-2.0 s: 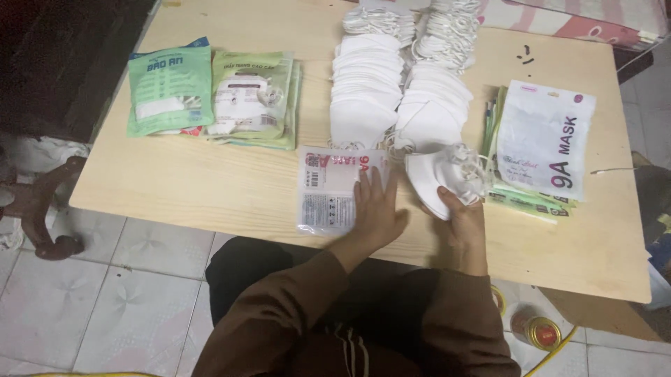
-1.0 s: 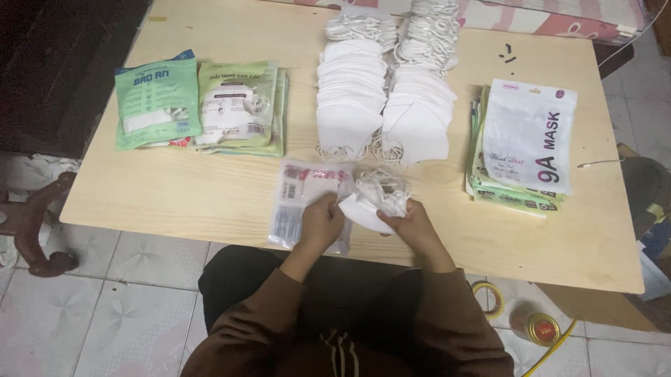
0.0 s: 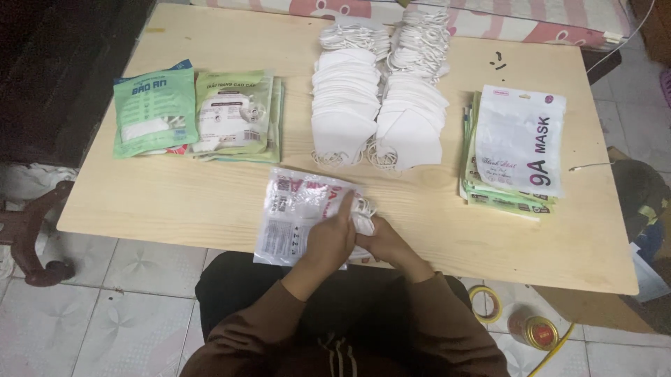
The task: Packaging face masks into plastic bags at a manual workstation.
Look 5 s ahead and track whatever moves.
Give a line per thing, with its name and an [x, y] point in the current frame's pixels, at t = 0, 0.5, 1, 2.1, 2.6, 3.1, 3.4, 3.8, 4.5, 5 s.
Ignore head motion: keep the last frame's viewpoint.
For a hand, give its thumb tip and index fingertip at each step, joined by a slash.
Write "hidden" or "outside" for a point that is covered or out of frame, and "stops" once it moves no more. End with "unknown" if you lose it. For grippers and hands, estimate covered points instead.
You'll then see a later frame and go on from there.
white plastic bag with red 9A MASK lettering: [304, 220] [323, 217] [333, 236] [349, 227] [348, 223] [362, 206] [329, 218] [69, 118] [147, 114] [139, 110]
left hand: [353, 225]/[353, 192] [361, 233]/[365, 202] [394, 256]/[392, 220] [336, 209]/[332, 206] [319, 199]/[313, 185] [303, 210]/[297, 192] [307, 240]/[303, 221] [89, 179]/[61, 151] [200, 130]/[182, 100] [197, 107]/[168, 89]
right hand: [349, 234]/[350, 228] [352, 230]/[352, 225] [354, 223]/[353, 221] [369, 214]/[371, 203] [380, 209]/[379, 200] [402, 193]/[399, 185] [367, 198]/[365, 193] [357, 205]/[352, 196] [356, 213]/[351, 204] [358, 214]/[354, 203]

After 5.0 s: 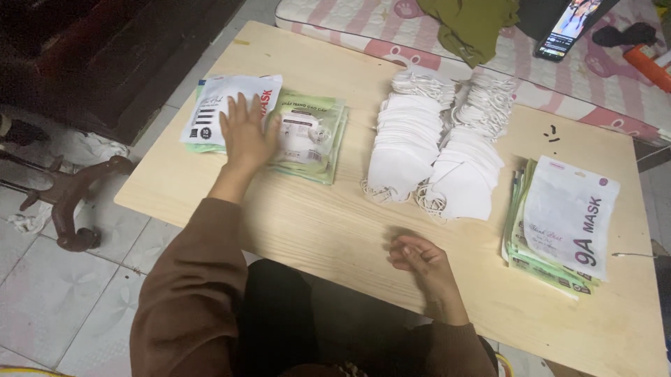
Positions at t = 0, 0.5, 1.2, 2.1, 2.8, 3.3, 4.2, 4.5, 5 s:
bundle of white face masks: hidden hidden hidden [395, 175] [384, 205] [382, 215] [354, 194] [359, 202] [370, 215]
left hand: [280, 118]/[256, 98] [272, 115]/[251, 96] [310, 121]/[288, 93] [362, 187]/[360, 177] [364, 188]/[357, 172] [366, 194]/[368, 184] [332, 186]/[338, 178] [345, 194]/[351, 179] [348, 191]/[362, 193]
right hand: [404, 250]/[400, 238] [402, 247]/[396, 241] [402, 225]/[406, 209] [386, 178]/[409, 130] [369, 222]/[390, 169] [386, 232]/[394, 204] [384, 221]/[397, 200] [398, 224]/[415, 190] [402, 213]/[414, 192]

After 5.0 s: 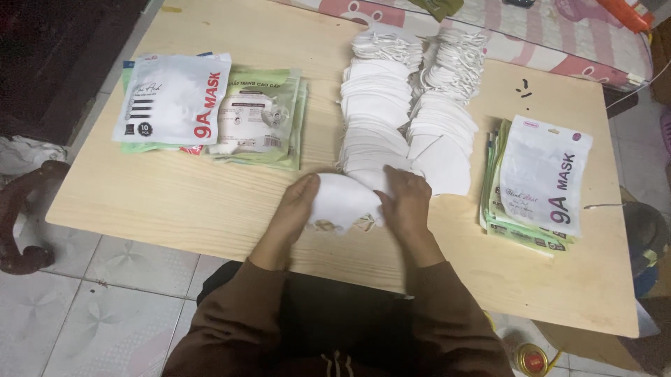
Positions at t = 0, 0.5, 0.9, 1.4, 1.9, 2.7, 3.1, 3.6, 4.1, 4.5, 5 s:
bundle of white face masks: [342, 201] [313, 187] [334, 205] [331, 204] [330, 198] [355, 229] [357, 230] [341, 209] [325, 196] [333, 205] [354, 228]
left hand: [315, 178]/[331, 177] [291, 171]/[302, 166] [319, 182]/[330, 186] [314, 181]/[328, 186] [310, 179]/[327, 182] [335, 196]/[353, 205] [343, 200]/[358, 203] [319, 188]/[333, 187] [295, 175]/[307, 172] [314, 182]/[330, 182] [337, 196]/[355, 201]
right hand: [377, 191]/[387, 168] [385, 187]/[396, 176] [380, 196]/[388, 178] [379, 198]/[386, 179] [410, 187]/[415, 182] [361, 218]/[364, 214] [364, 217]/[365, 214] [375, 201]/[385, 186] [408, 187]/[410, 186] [397, 230]/[400, 220] [363, 218]/[364, 216]

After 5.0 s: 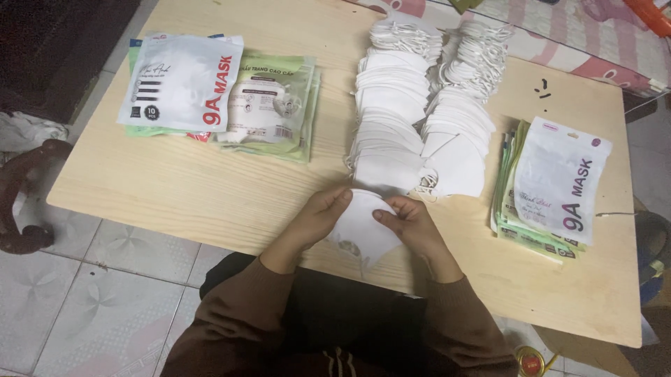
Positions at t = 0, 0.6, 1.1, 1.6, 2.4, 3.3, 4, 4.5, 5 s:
bundle of white face masks: [364, 224] [332, 193] [329, 193] [338, 196] [359, 210] [363, 217] [335, 196] [356, 206] [349, 203]
left hand: [348, 191]/[366, 197] [306, 171]/[319, 162] [304, 169]/[316, 163] [328, 179]/[339, 171] [338, 181]/[354, 187] [360, 194]/[364, 181] [314, 178]/[308, 147] [338, 182]/[348, 175] [331, 182]/[339, 175]
right hand: [373, 214]/[375, 212] [385, 184]/[401, 158] [416, 176]/[422, 171] [415, 197]/[420, 187] [383, 197]/[386, 189] [386, 199]/[386, 198] [412, 173]/[417, 169] [396, 193]/[397, 193] [398, 167]/[406, 167]

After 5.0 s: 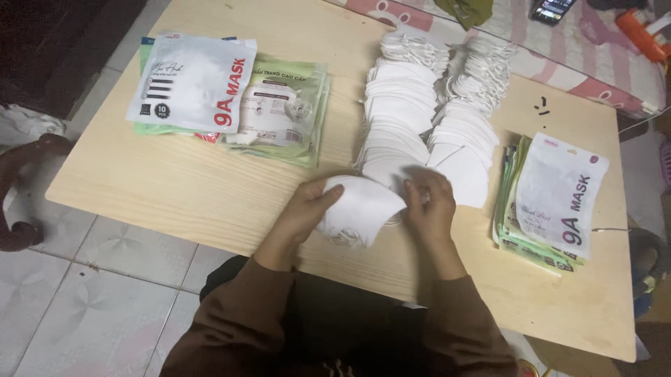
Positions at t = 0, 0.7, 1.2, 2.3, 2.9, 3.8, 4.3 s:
bundle of white face masks: [358, 209] [351, 222] [363, 226] [371, 221] [365, 221] [357, 225] [363, 224]
left hand: [340, 188]/[348, 182] [332, 201]/[345, 187] [352, 194]/[365, 193] [354, 186]/[367, 192] [351, 195]/[355, 195] [343, 203]/[356, 201] [355, 198]/[357, 197]
right hand: [407, 176]/[414, 176] [439, 184]/[448, 177] [426, 210]/[432, 197] [413, 206]/[414, 204] [401, 182]/[415, 156] [451, 177]/[457, 175] [389, 205]/[393, 202]

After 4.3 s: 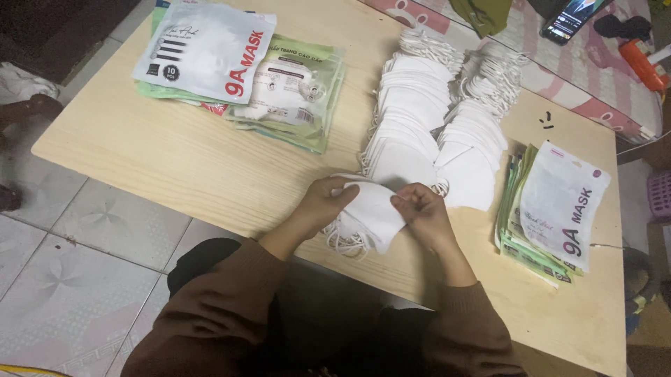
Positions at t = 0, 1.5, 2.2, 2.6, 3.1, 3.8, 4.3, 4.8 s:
bundle of white face masks: [365, 215] [366, 216] [370, 219] [364, 213] [394, 219] [397, 224] stops
left hand: [361, 184]/[363, 185] [357, 186]/[361, 189] [354, 179]/[364, 187] [349, 188]/[354, 175] [370, 180]/[377, 185] [372, 188]/[378, 173] [373, 186]/[383, 182] [396, 207]/[393, 200]
right hand: [393, 198]/[398, 195] [444, 174]/[450, 179] [412, 202]/[413, 196] [405, 225]/[398, 197] [403, 234]/[408, 218] [387, 242]/[406, 205] [390, 233]/[402, 210] [414, 218]/[408, 208]

